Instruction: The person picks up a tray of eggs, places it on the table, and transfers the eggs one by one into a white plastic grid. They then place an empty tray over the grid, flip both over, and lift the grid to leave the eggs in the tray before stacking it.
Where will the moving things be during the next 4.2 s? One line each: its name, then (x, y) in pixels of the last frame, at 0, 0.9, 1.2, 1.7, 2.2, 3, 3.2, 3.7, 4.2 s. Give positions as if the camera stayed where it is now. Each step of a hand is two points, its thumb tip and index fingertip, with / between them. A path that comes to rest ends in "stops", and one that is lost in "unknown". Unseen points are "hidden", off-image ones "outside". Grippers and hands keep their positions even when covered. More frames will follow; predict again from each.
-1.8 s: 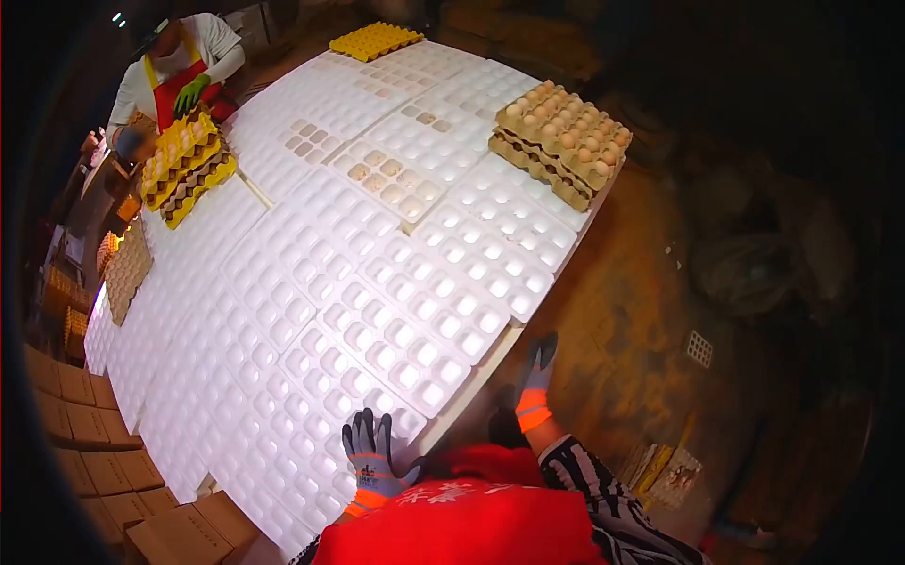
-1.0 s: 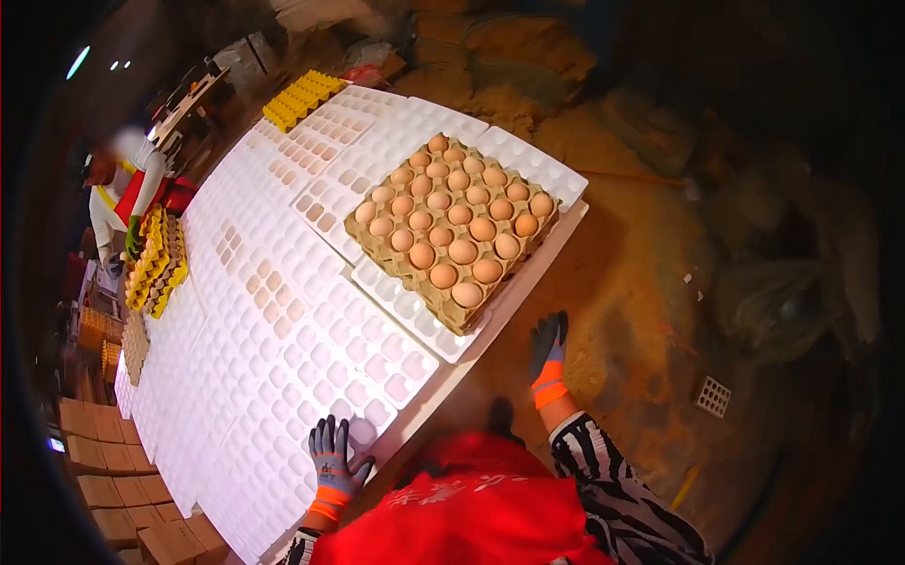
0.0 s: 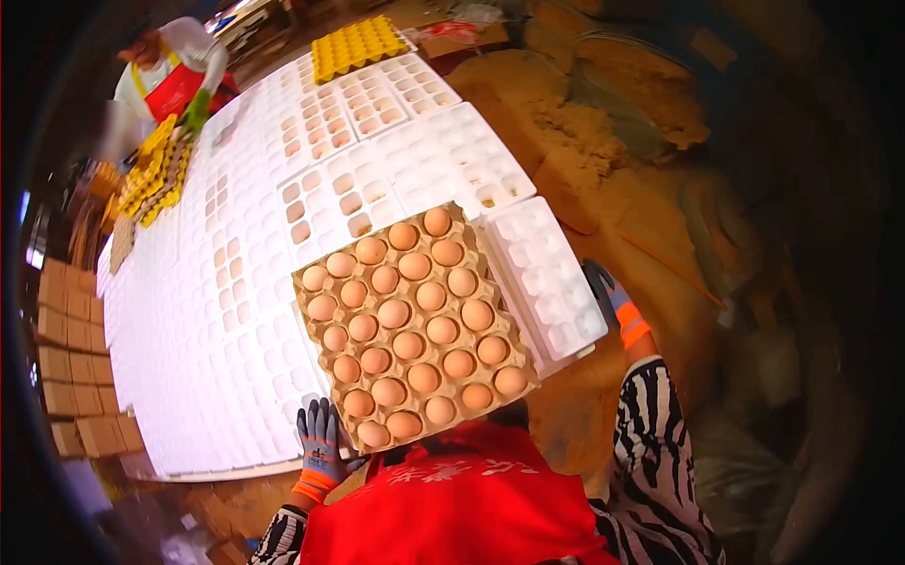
brown cardboard egg tray: (413, 325) (413, 325) (413, 325) (413, 325) (413, 325) (405, 329) (403, 331) (395, 334) (232, 389)
brown cardboard egg tray: hidden hidden hidden hidden hidden (410, 341) (408, 343) (396, 345) (232, 398)
left hand: (364, 462)/(332, 408) (385, 444)/(328, 405) (360, 436)/(332, 420) (378, 452)/(360, 425) (348, 457)/(322, 419) (318, 374)/(336, 362) (325, 368)/(339, 359) (338, 384)/(329, 361) (180, 423)/(180, 401)
right hand: (599, 270)/(594, 258) (548, 169)/(543, 167) (493, 151)/(488, 154) (554, 211)/(552, 196) (558, 251)/(561, 217) (499, 284)/(494, 268) (490, 265)/(467, 275) (473, 282)/(445, 287) (294, 340)/(301, 337)

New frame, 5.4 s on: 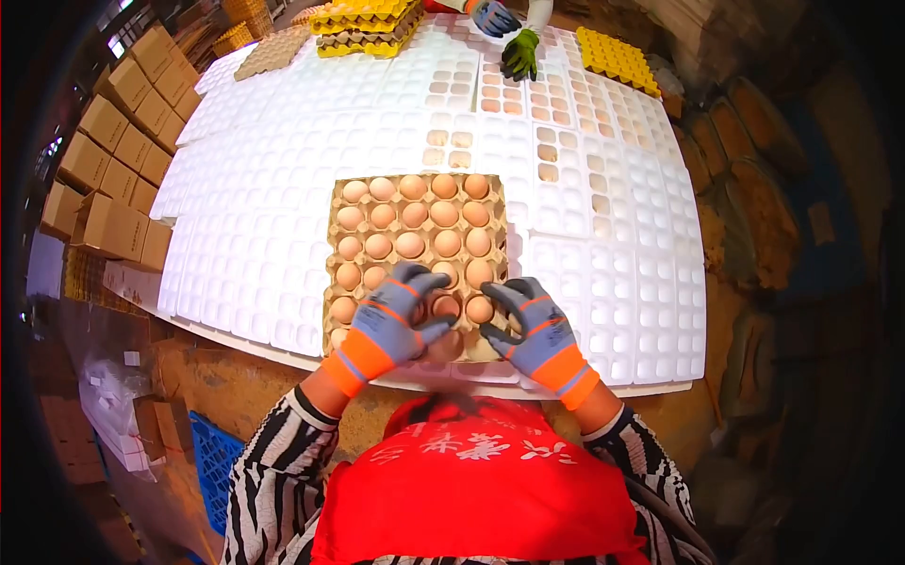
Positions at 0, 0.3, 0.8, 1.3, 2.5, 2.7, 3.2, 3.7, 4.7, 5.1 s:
handful of brown eggs: (441, 311) (444, 310) (446, 264) (588, 307) (618, 256) (618, 256) (618, 256) (618, 256) (618, 256) hidden
handful of brown eggs: (481, 309) (507, 309) (476, 268) (653, 304) (678, 274) (678, 274) (678, 274) (678, 274) (678, 274) hidden
handful of brown eggs: hidden hidden hidden hidden hidden (462, 234) (420, 203) (399, 180) (450, 165) (641, 245)
handful of brown eggs: hidden hidden hidden hidden hidden (487, 235) (532, 211) (538, 201) (476, 182) (663, 251)
left hand: (446, 319)/(446, 281) (439, 314)/(447, 281) (441, 290)/(442, 261) (590, 319)/(593, 286) (591, 263)/(599, 225) (456, 263)/(468, 221) (427, 214)/(429, 194) (395, 170)/(412, 156) (438, 145)/(458, 159) (641, 246)/(628, 249)
right hand: (491, 328)/(490, 291) (508, 315)/(507, 282) (483, 293)/(482, 256) (651, 298)/(652, 289) (651, 249)/(653, 224) (521, 256)/(514, 214) (516, 198)/(508, 187) (509, 198)/(503, 187) (482, 197)/(491, 179) (671, 243)/(665, 243)

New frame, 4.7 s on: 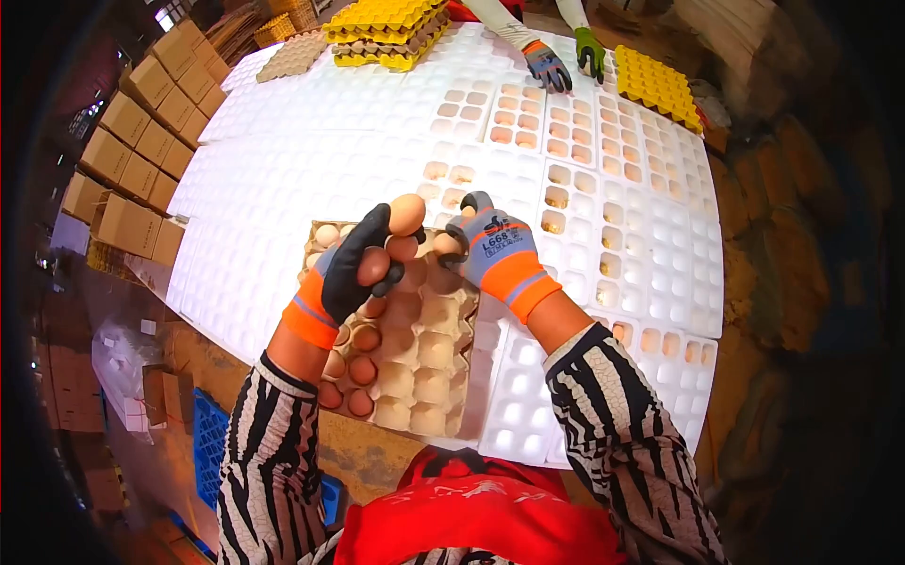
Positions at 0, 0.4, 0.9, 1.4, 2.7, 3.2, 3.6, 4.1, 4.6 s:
pale brown egg: hidden hidden hidden hidden (411, 365) (359, 370) (396, 378) stops
handful of brown eggs: (393, 240) (638, 332) (661, 301) (655, 302) hidden hidden hidden hidden hidden
handful of brown eggs: (451, 240) (672, 326) (695, 315) (691, 317) hidden hidden hidden hidden hidden
handful of brown eggs: hidden hidden hidden hidden (313, 367) (266, 359) (295, 328) (335, 303) (324, 299)
handful of brown eggs: hidden hidden hidden hidden hidden hidden (373, 340) (364, 299) (444, 328)
left hand: (382, 215)/(413, 226) (635, 334)/(623, 331) (653, 314)/(660, 293) (632, 310)/(643, 283) (307, 385)/(310, 359) (263, 355)/(283, 331) (307, 341)/(306, 305) (333, 294)/(329, 286) (317, 309)/(319, 287)
right hand: (449, 263)/(467, 240) (681, 323)/(676, 319) (694, 323)/(695, 304) (711, 311)/(712, 294) (394, 388)/(408, 348) (359, 396)/(349, 361) (363, 352)/(363, 321) (370, 317)/(369, 290) (457, 343)/(447, 319)

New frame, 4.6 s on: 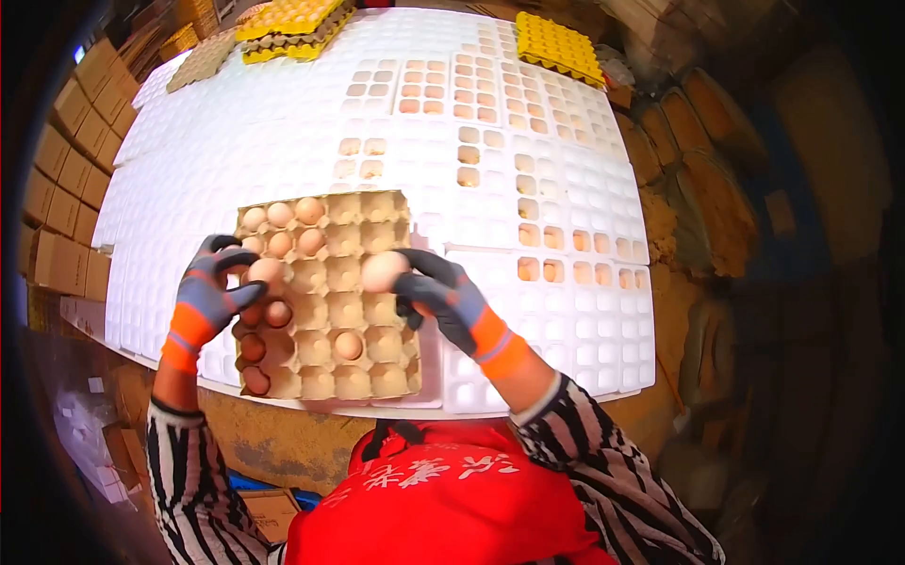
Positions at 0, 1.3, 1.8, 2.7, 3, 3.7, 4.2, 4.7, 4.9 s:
brown egg: hidden hidden (300, 215) (291, 213) (299, 185) (240, 258) (221, 271) (210, 280) (211, 284)
handful of brown eggs: (263, 274) (560, 295) hidden hidden hidden hidden hidden hidden hidden
handful of brown eggs: (386, 274) (629, 303) hidden hidden hidden hidden hidden hidden hidden
handful of brown eggs: hidden hidden hidden hidden (348, 207) (293, 250) (285, 214) (272, 192) (258, 214)
left hand: (257, 286)/(255, 265) (547, 306)/(552, 280) (256, 382)/(235, 351) (234, 303)/(238, 283) (272, 265)/(278, 242) (227, 268)/(256, 246) (207, 283)/(228, 255) (191, 291)/(211, 266) (189, 293)/(212, 271)
right hand: (403, 283)/(387, 266) (638, 301)/(637, 285) (419, 283)/(405, 249) (307, 222)/(297, 187) (312, 191)/(315, 165) (250, 260)/(250, 215) (272, 227)/(277, 197) (252, 212)/(235, 190) (258, 217)/(240, 211)

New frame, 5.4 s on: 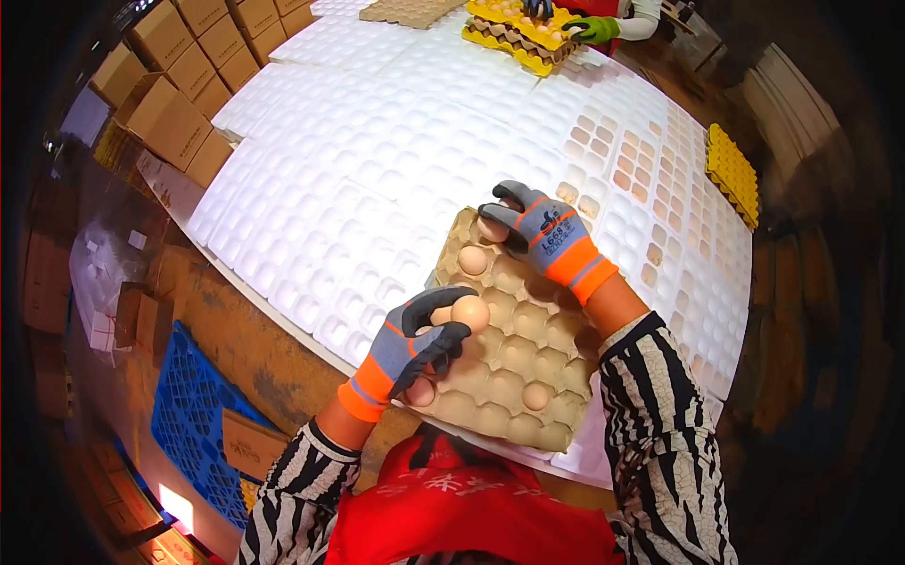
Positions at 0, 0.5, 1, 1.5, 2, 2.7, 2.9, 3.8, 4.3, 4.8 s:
brown egg: (470, 314) (546, 322) (533, 318) stops
handful of brown eggs: (495, 226) (621, 333) (622, 382) (661, 442) (686, 445) (677, 436) hidden hidden hidden hidden
brown egg: (474, 258) (474, 258) (459, 255) (420, 205) (623, 410) (610, 402) (610, 402) hidden hidden hidden
handful of brown eggs: hidden hidden (430, 376) (430, 376) (430, 376) (430, 376) (430, 376) (424, 361) (433, 359) (490, 423)
handful of brown eggs: hidden hidden (458, 311) (458, 311) (458, 311) (458, 311) (458, 311) (464, 296) (463, 293) (596, 361)
left hand: (466, 327)/(470, 301) (543, 341)/(540, 301) (484, 262)/(454, 239) (455, 226)/(428, 214) (665, 441)/(674, 423) (658, 436)/(673, 417) (532, 429)/(523, 420) (432, 385)/(441, 363) (443, 372)/(444, 338) (484, 404)/(520, 396)
right hand: (508, 238)/(489, 210) (640, 334)/(616, 316) (634, 386)/(621, 362) (675, 452)/(669, 432) (688, 448)/(697, 434) (703, 439)/(708, 426) (680, 415)/(686, 399) (475, 300)/(476, 267) (467, 306)/(473, 269) (616, 366)/(595, 339)

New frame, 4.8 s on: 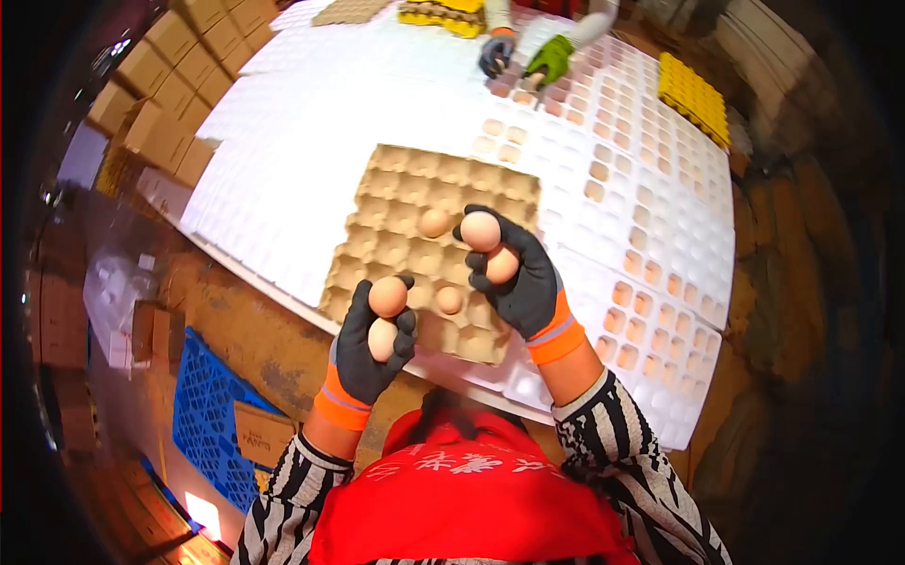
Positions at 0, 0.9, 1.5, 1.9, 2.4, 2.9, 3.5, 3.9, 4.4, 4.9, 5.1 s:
brown cardboard egg tray: (431, 250) (431, 250) (431, 250) (436, 244) (425, 237) (481, 206) (648, 188) (614, 117) (427, 78) (405, 97) (405, 97)
pale brown egg: (450, 299) (450, 299) (450, 299) (445, 298) (466, 292) (575, 315) hidden hidden hidden (543, 220) (526, 284)
brown egg: (434, 223) (434, 223) (434, 223) (434, 223) (434, 223) (485, 190) (650, 166) (632, 98) (434, 60) (410, 79) (410, 79)
handful of brown eggs: (385, 316) (623, 377) (623, 386) hidden hidden hidden hidden hidden hidden hidden hidden
handful of brown eggs: (489, 246) (684, 399) hidden hidden hidden hidden hidden hidden hidden hidden hidden
left hand: (362, 284)/(407, 283) (631, 393)/(650, 375) (427, 357)/(407, 328) (342, 282)/(322, 260) (344, 282)/(337, 245) (372, 258)/(373, 208) (544, 196)/(535, 175) (455, 239)/(447, 221) (385, 266)/(381, 244) (361, 289)/(364, 257) (399, 312)/(405, 277)
right hand: (497, 237)/(473, 216) (679, 403)/(689, 387) (653, 367)/(664, 346) (443, 320)/(452, 287) (475, 300)/(476, 272) (542, 309)/(585, 261) (683, 258)/(689, 236) (657, 179)/(666, 166) (461, 113)/(489, 110) (542, 227)/(547, 191) (515, 291)/(537, 256)

